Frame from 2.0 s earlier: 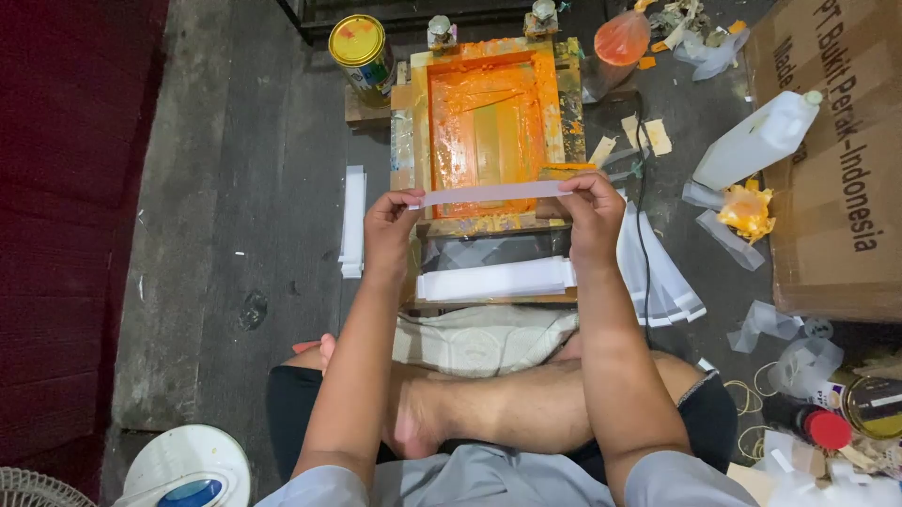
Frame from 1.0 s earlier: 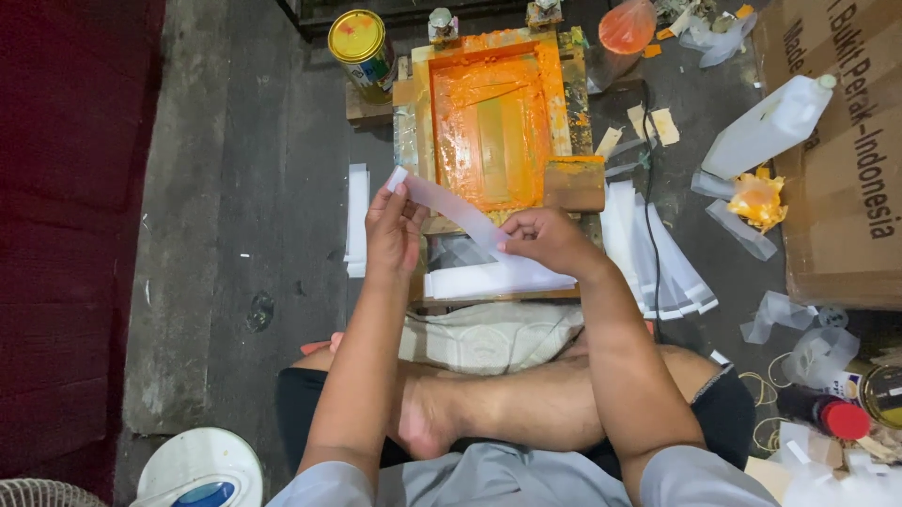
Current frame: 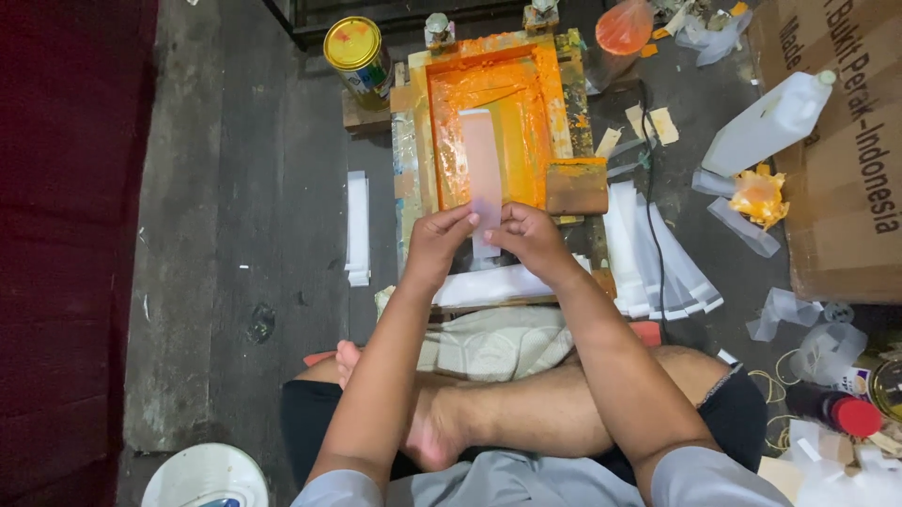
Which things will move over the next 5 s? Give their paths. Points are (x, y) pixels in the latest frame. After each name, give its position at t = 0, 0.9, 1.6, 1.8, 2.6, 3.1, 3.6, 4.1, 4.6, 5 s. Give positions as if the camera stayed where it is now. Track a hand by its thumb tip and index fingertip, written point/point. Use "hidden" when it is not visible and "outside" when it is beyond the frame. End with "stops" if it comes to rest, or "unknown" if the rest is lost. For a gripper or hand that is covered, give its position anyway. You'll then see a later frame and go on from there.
translucent white plastic strip: (483, 180) (468, 198) (445, 218) (452, 210) (488, 187) (499, 187) (498, 187) (503, 185) (500, 197) (507, 222)
left hand: (476, 220)/(473, 203) (460, 213)/(457, 198) (428, 197)/(427, 188) (421, 200)/(422, 187) (421, 200)/(426, 193) (441, 206)/(433, 194) (433, 206)/(422, 184) (435, 211)/(436, 203) (430, 227)/(427, 201) (439, 243)/(430, 226)
right hand: (481, 233)/(487, 229) (484, 257)/(486, 255) (491, 263)/(488, 260) (508, 231)/(507, 227) (553, 187)/(549, 170) (568, 181)/(576, 164) (562, 182)/(575, 159) (576, 181)/(570, 172) (571, 188)/(572, 176) (575, 219)/(587, 191)

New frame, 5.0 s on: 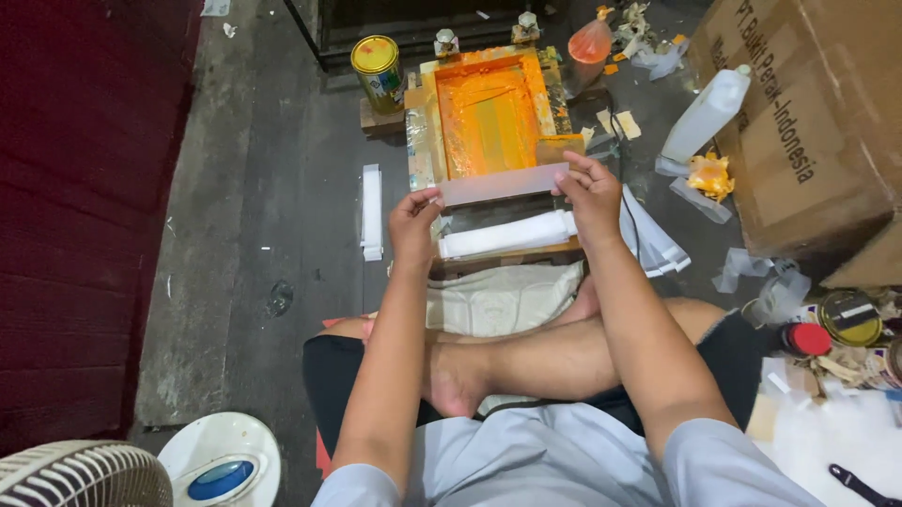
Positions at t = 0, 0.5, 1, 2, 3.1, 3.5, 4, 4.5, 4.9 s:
translucent white plastic strip: (502, 184) (432, 198) (363, 185) (381, 207) (361, 204) stops
left hand: (444, 202)/(436, 189) (388, 242)/(379, 229) (368, 237)/(368, 233) (400, 241)/(388, 239) (388, 240)/(362, 219) (409, 222)/(380, 180) (464, 219)/(436, 172) (467, 236)/(453, 204) (467, 250)/(453, 221)
right hand: (558, 178)/(567, 155) (484, 165)/(481, 153) (372, 135)/(357, 131) (388, 170)/(382, 163) (375, 195)/(365, 171) (440, 214)/(429, 177) (552, 202)/(559, 153) (540, 217)/(531, 186) (540, 232)/(532, 206)

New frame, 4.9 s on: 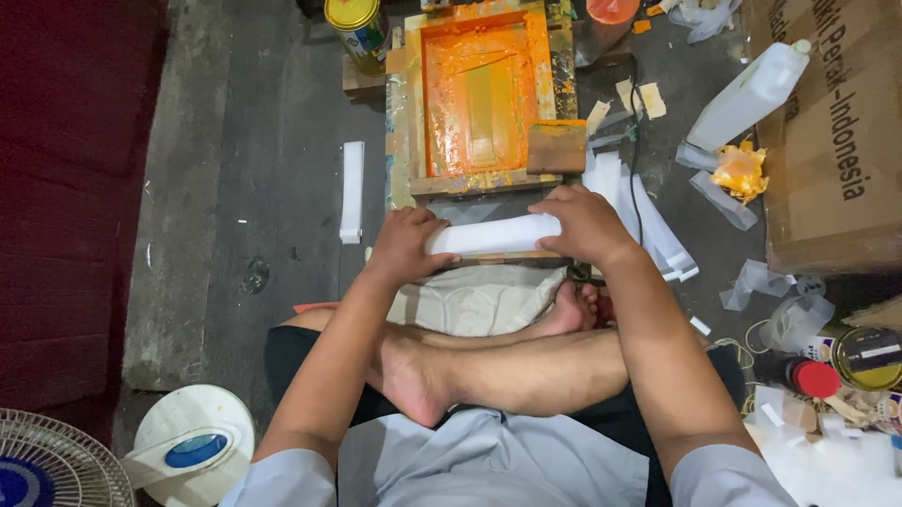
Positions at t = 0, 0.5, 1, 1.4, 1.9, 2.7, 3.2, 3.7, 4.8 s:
translucent white plastic strip: (493, 234) (494, 234) (492, 233) (494, 230) (495, 226) (477, 180) (499, 182) (487, 181) (489, 178)
left hand: (458, 259)/(446, 225) (453, 255)/(446, 228) (452, 253)/(445, 226) (457, 247)/(450, 220) (457, 243)/(451, 213) (430, 170)/(436, 147) (439, 181)/(443, 172) (443, 183)/(445, 165) (460, 184)/(460, 180)
right hand: (541, 244)/(535, 212) (541, 242)/(535, 216) (543, 239)/(535, 215) (541, 238)/(536, 210) (540, 235)/(537, 206) (521, 212)/(524, 202) (545, 182)/(549, 175) (539, 183)/(541, 178) (537, 182)/(543, 175)

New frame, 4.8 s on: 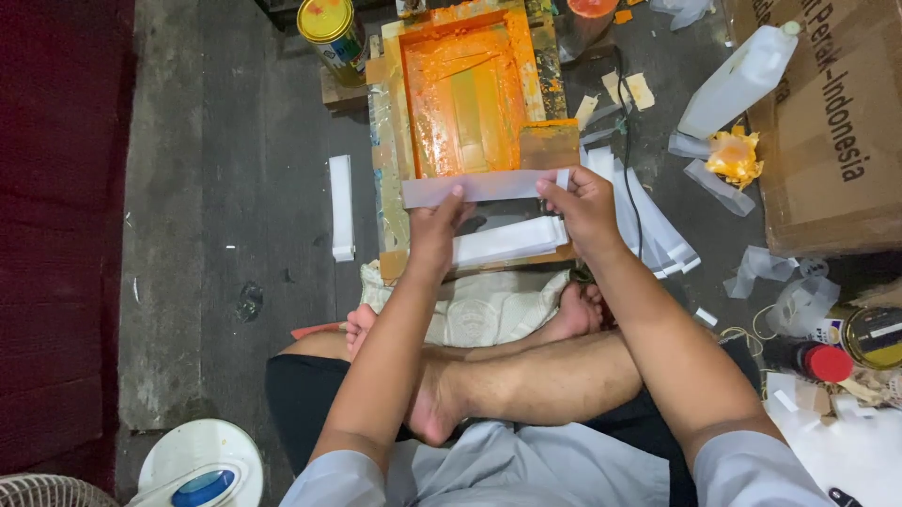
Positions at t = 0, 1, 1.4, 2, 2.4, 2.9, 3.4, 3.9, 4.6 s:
translucent white plastic strip: (486, 186) (526, 202) (523, 195) (491, 188) (493, 194) (493, 194) (493, 193) stops
left hand: (456, 193)/(456, 188) (458, 213)/(458, 208) (464, 214)/(462, 209) (435, 204)/(435, 200) (437, 206)/(437, 199) (437, 203)/(437, 201) (438, 201)/(437, 200) (430, 201)/(427, 197) (431, 199)/(419, 189)
right hand: (539, 187)/(543, 179) (489, 213)/(492, 219) (492, 210)/(498, 216) (538, 192)/(540, 183) (547, 189)/(544, 180) (547, 194)/(544, 180) (548, 188)/(546, 175) (556, 178)/(553, 165) (556, 180)/(560, 165)

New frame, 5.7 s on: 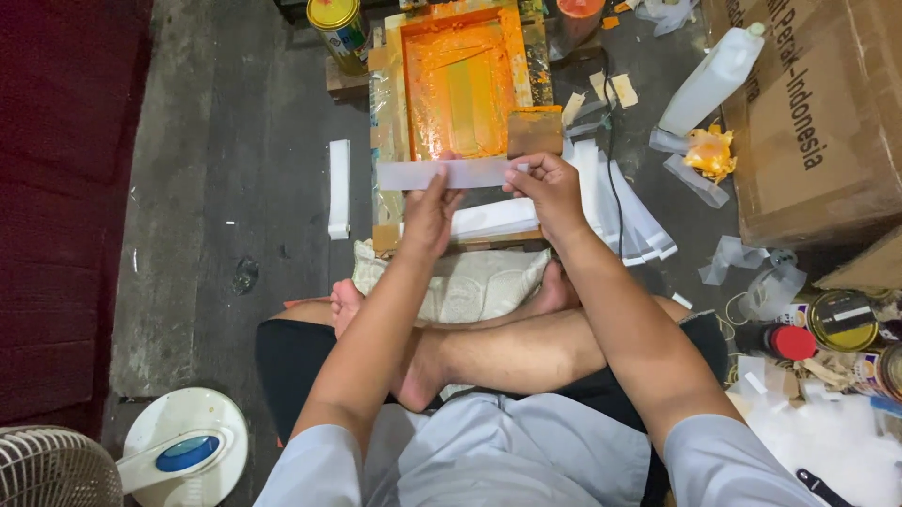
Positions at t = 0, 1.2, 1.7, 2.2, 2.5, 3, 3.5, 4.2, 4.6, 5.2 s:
translucent white plastic strip: (454, 175) (480, 166) (479, 164) (477, 168) (493, 174) (489, 176) (459, 161) (457, 171) (439, 143) (447, 139)
left hand: (441, 169)/(444, 155) (503, 163)/(490, 152) (419, 172)/(417, 169) (419, 178)/(421, 172) (430, 185)/(430, 179) (428, 188)/(428, 181) (408, 177)/(410, 170) (408, 180)/(413, 173) (443, 192)/(446, 179) (447, 190)/(447, 175)
right hand: (507, 176)/(513, 165) (514, 164)/(519, 153) (530, 159)/(536, 148) (528, 160)/(530, 148) (480, 180)/(487, 175) (455, 186)/(467, 183) (522, 149)/(529, 135) (509, 173)/(510, 159) (465, 202)/(474, 198) (482, 180)/(493, 161)

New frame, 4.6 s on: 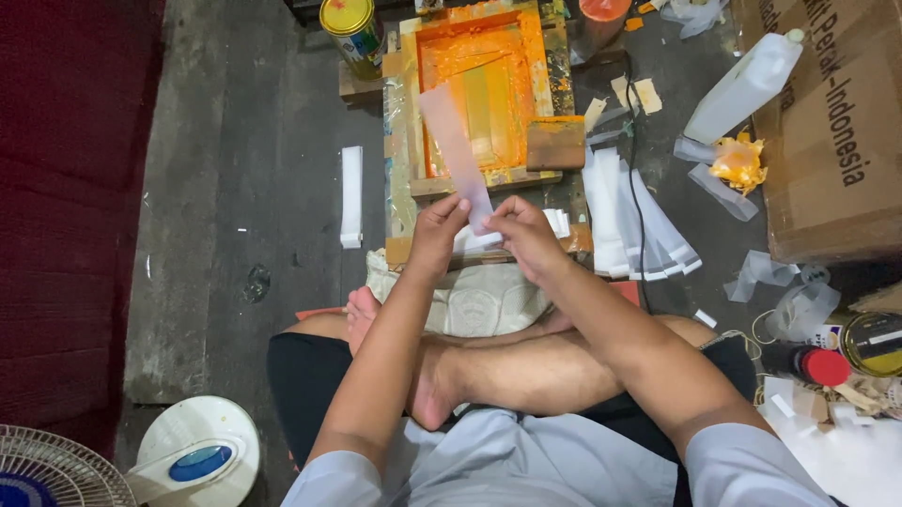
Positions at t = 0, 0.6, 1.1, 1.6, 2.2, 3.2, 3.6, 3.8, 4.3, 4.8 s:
translucent white plastic strip: (458, 158) (466, 154) (460, 169) (497, 212) (465, 174) (475, 158) stops
wooden printing screen with orange ink: (478, 97) (478, 97) (479, 101) (470, 91) (464, 68) stops
wooden squeegee: (555, 144) (555, 144) (554, 131) (553, 115) (556, 72) stops
left hand: (461, 208)/(464, 193) (466, 206)/(466, 190) (461, 214)/(462, 200) (473, 258)/(476, 249) (459, 212)/(459, 199) (491, 214)/(485, 186) (484, 210)/(481, 189) (488, 214)/(480, 198) (479, 207)/(478, 206) (473, 220)/(479, 202)
right hand: (484, 219)/(494, 215) (502, 196)/(514, 177) (524, 189)/(516, 142) (524, 160)/(522, 133) (506, 118)/(535, 79) (509, 119)/(538, 81) stops

